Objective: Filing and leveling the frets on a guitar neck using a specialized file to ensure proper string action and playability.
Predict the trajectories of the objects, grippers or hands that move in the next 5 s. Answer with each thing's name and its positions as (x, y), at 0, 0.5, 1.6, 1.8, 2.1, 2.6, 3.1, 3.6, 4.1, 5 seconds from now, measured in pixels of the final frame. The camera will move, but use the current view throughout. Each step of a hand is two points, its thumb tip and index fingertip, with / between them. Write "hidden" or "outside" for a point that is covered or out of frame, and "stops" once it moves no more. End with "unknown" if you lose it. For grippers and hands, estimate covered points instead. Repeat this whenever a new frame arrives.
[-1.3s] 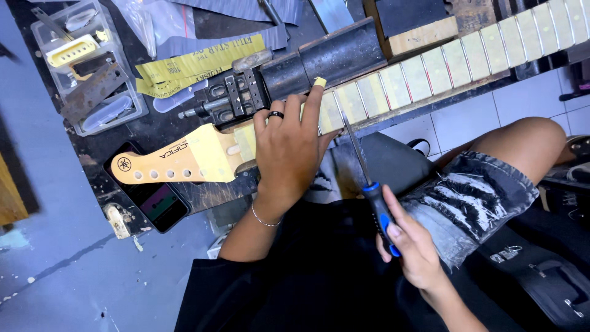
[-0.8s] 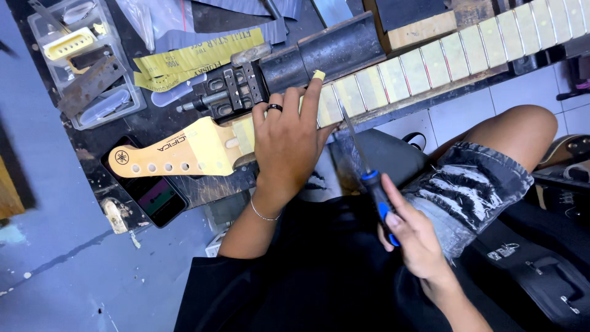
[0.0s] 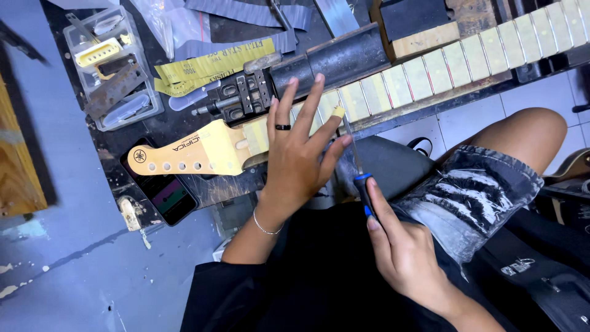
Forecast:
fret file with blue and black handle: (362, 174) (354, 150) (385, 197) (381, 195) (379, 191) (380, 194) (391, 173) hidden hidden hidden
left hand: (350, 132)/(341, 119) (346, 110)/(340, 103) (324, 84)/(319, 64) (322, 85)/(320, 62) (325, 81)/(321, 66) (329, 77)/(326, 69) (332, 82)/(325, 76) stops
right hand: (373, 221)/(374, 180) (364, 203)/(366, 162) (402, 230)/(395, 199) (393, 223)/(390, 192) (380, 214)/(376, 183) (361, 214)/(364, 204) (390, 189)/(392, 183) (358, 133)/(362, 128) (351, 126)/(355, 121) (352, 127)/(355, 124)

